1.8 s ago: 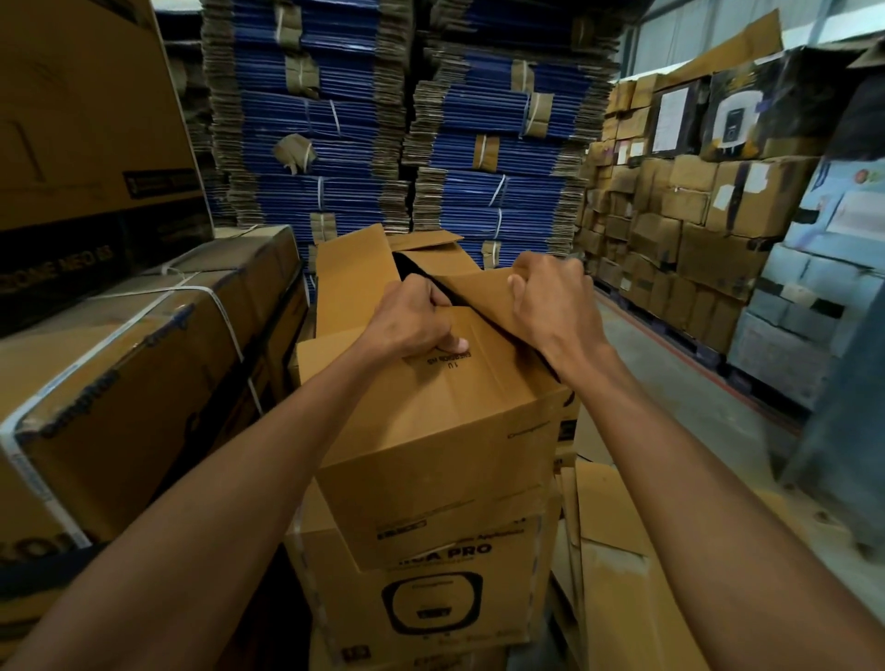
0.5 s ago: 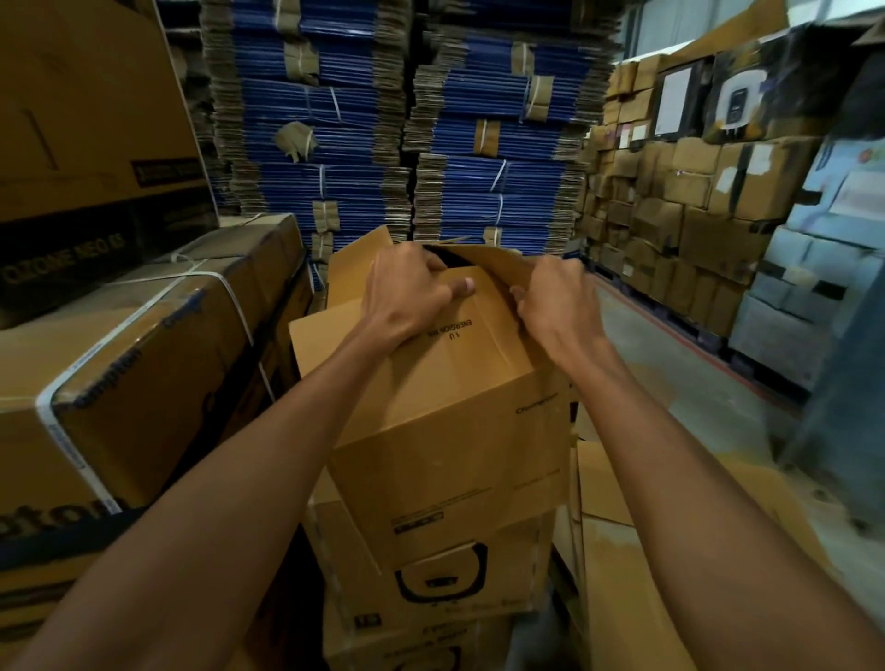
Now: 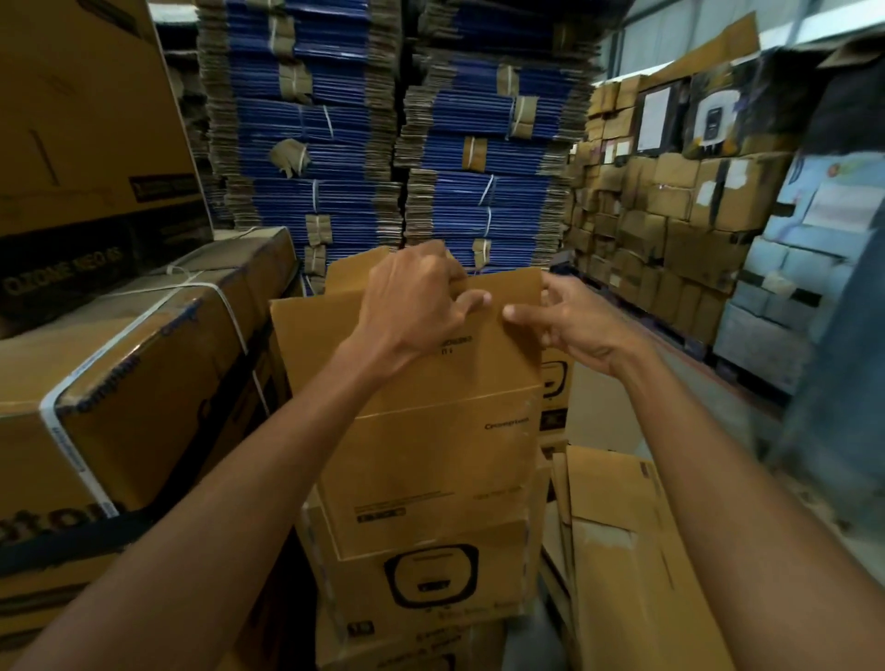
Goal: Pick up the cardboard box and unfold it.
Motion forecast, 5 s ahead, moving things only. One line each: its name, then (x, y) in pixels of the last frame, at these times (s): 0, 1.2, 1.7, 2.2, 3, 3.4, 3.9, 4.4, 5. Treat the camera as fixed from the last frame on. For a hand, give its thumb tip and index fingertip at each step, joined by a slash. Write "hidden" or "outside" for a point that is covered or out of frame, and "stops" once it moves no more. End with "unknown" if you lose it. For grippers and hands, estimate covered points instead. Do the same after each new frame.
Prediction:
brown Crompton ceiling fan cardboard box: (422, 387) (420, 390) (419, 386) (420, 371) (461, 371) (481, 372) (496, 371) (482, 375) (477, 383)
left hand: (492, 289)/(460, 281) (444, 417)/(446, 399) (290, 324)/(292, 299) (363, 384)/(379, 356) (461, 380)/(445, 344) (438, 371)/(415, 344) (461, 372)/(434, 383) (318, 340)/(280, 319) (332, 361)/(278, 340)
right hand: (504, 313)/(500, 289) (453, 437)/(468, 369) (479, 423)/(509, 365) (427, 397)/(418, 357) (522, 362)/(542, 388) (589, 389)/(609, 391) (471, 376)/(479, 353) (489, 383)/(494, 370) (448, 361)/(454, 315)

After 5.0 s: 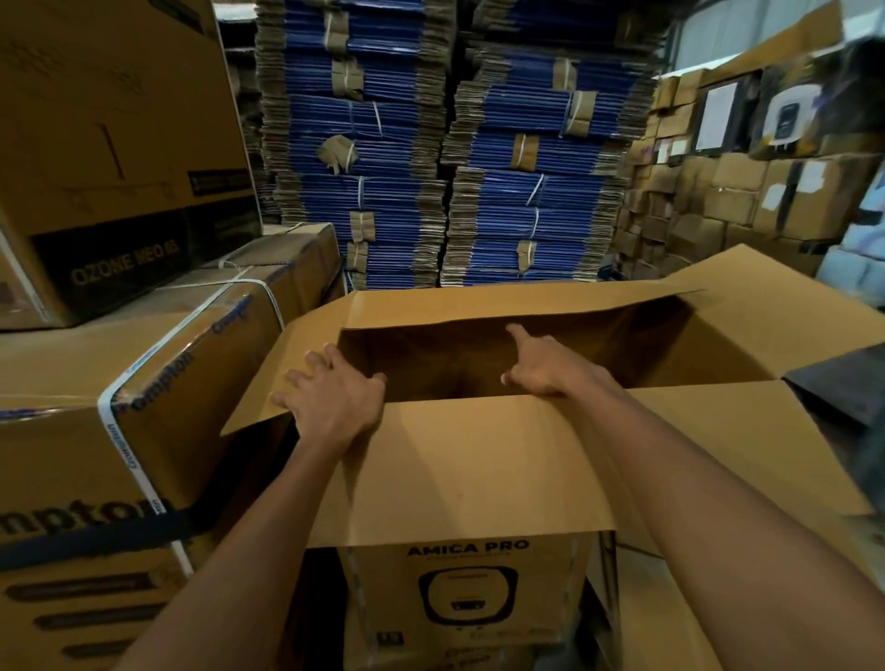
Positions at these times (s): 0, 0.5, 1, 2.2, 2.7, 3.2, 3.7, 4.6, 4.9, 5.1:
brown Crompton ceiling fan cardboard box: (532, 401) (533, 403) (531, 402) (522, 384) (527, 347) (520, 369) (511, 399) (517, 371) (520, 382) (520, 388)
left hand: (379, 369)/(325, 343) (373, 397)/(311, 354) (372, 388)/(316, 349) (288, 465)/(292, 431) (394, 434)/(342, 392) (360, 398)/(339, 372) (370, 430)/(331, 398) (381, 354)/(322, 315) (384, 339)/(320, 318) (355, 295)/(332, 329)
right hand: (501, 375)/(508, 325) (500, 295)/(499, 230) (491, 326)/(487, 274) (723, 482)/(716, 444) (691, 424)/(729, 388) (709, 365)/(710, 355) (668, 401)/(689, 372) (652, 322)/(679, 307) (573, 373)/(577, 352) (528, 430)/(529, 420)

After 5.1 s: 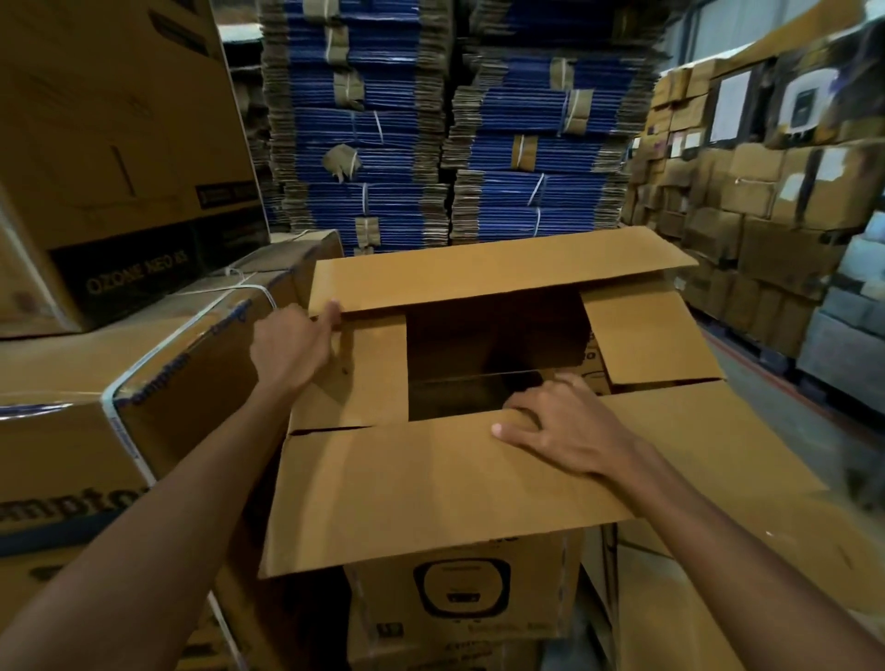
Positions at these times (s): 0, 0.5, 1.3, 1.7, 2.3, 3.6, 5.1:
brown Crompton ceiling fan cardboard box: (491, 380) (499, 364) (495, 361) (479, 362) (465, 370) (562, 346) (512, 361)
left hand: (333, 295)/(315, 328) (403, 240)/(365, 206) (408, 339)/(355, 281) (262, 344)/(248, 314) (291, 365)/(303, 398) (422, 353)/(425, 357) (433, 351)/(423, 356)
right hand: (493, 420)/(502, 411) (489, 430)/(505, 427) (483, 416)/(506, 408) (482, 415)/(505, 396) (535, 376)/(557, 383) (586, 410)/(600, 406) (553, 420)/(552, 423)

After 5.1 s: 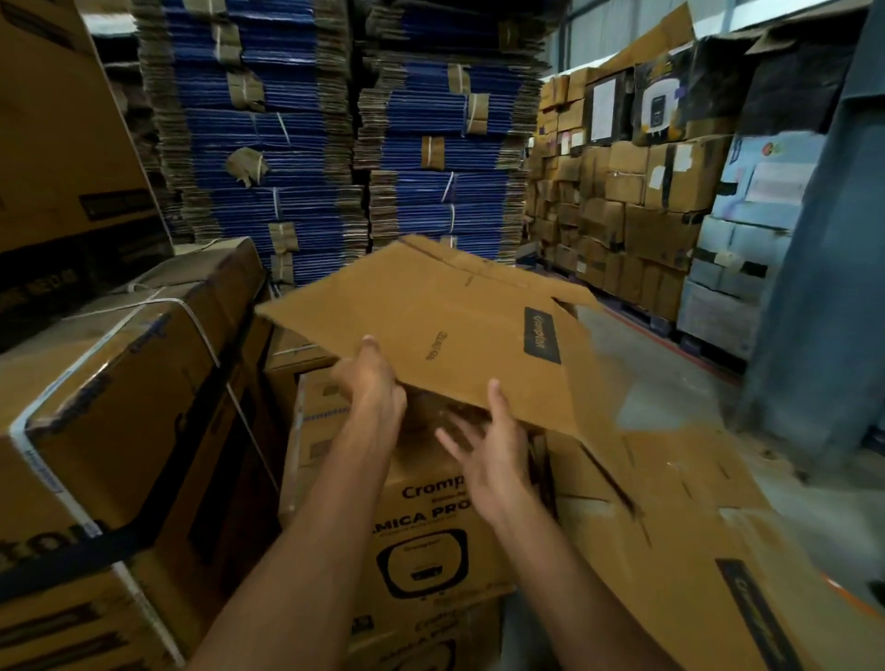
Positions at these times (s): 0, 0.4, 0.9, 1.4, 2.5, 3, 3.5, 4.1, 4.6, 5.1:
brown Crompton ceiling fan cardboard box: (449, 339) (460, 385) (486, 387) (579, 407) (672, 575) (668, 548) stops
left hand: (376, 339)/(368, 345) (383, 432)/(369, 430) (418, 448)/(411, 444) (578, 484)/(558, 474) outside outside outside outside outside outside
right hand: (491, 382)/(490, 387) (566, 408)/(550, 411) (600, 425)/(588, 423) (786, 465)/(768, 459) outside (597, 661)/(590, 657) outside outside outside outside

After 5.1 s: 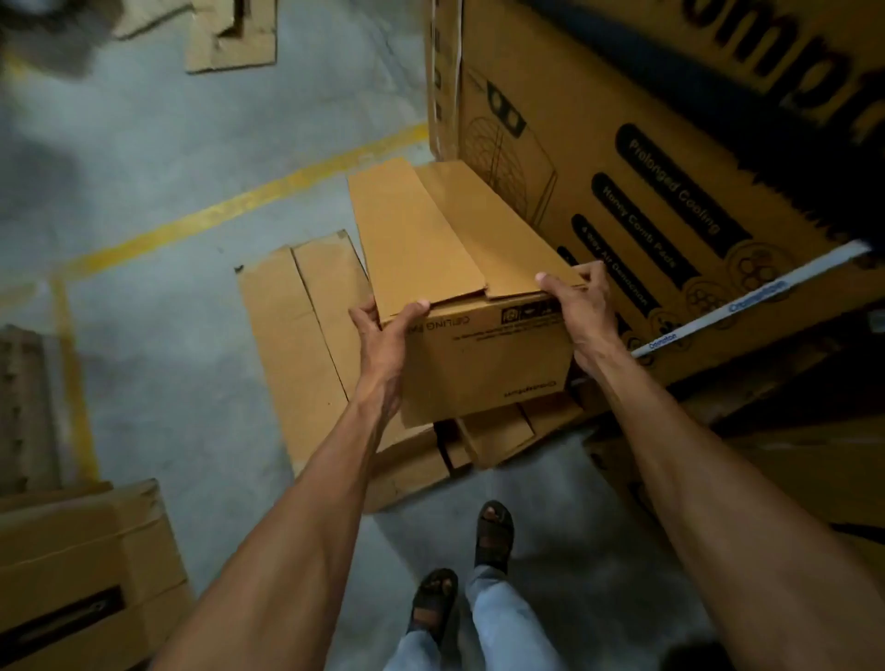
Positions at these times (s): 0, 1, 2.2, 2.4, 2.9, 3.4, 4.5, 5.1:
brown Crompton ceiling fan cardboard box: (459, 284) outside hidden hidden outside outside hidden outside

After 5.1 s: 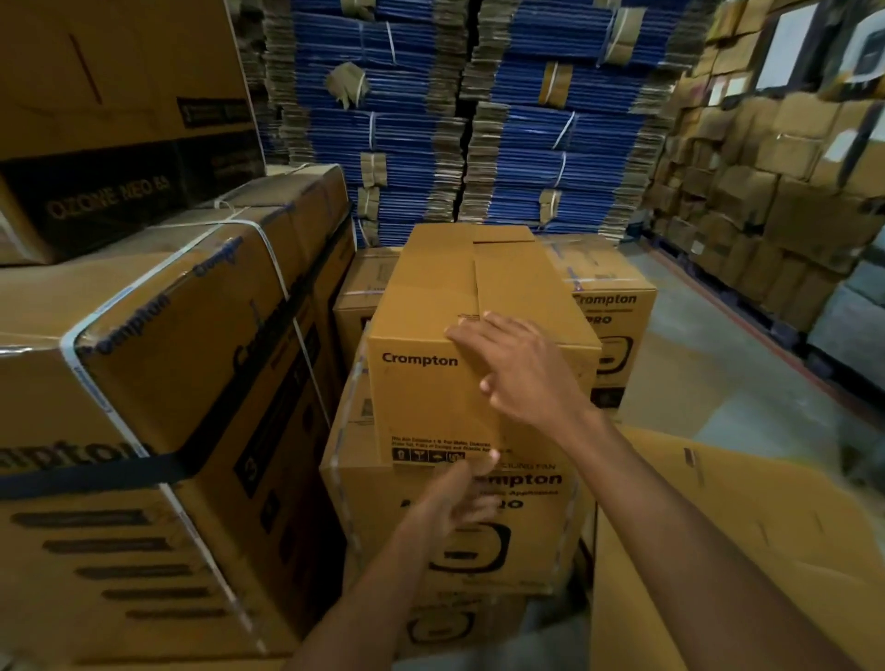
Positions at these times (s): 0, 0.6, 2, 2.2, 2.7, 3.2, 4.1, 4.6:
brown Crompton ceiling fan cardboard box: (477, 332) (478, 339) (491, 342) (494, 338) (482, 344) (478, 323) (474, 336) (506, 338)
left hand: (500, 463)/(494, 471) (463, 330)/(468, 329) (534, 341)/(520, 333) (538, 329)/(528, 300) (540, 301)/(517, 255) (542, 337)/(527, 306) (393, 289)/(382, 311) (445, 319)/(422, 308)
right hand: (479, 383)/(447, 322) (472, 369)/(472, 364) (527, 336)/(503, 285) (542, 314)/(528, 260) (572, 324)/(534, 251) (561, 373)/(542, 332) (617, 367)/(555, 354) (556, 216)/(543, 230)

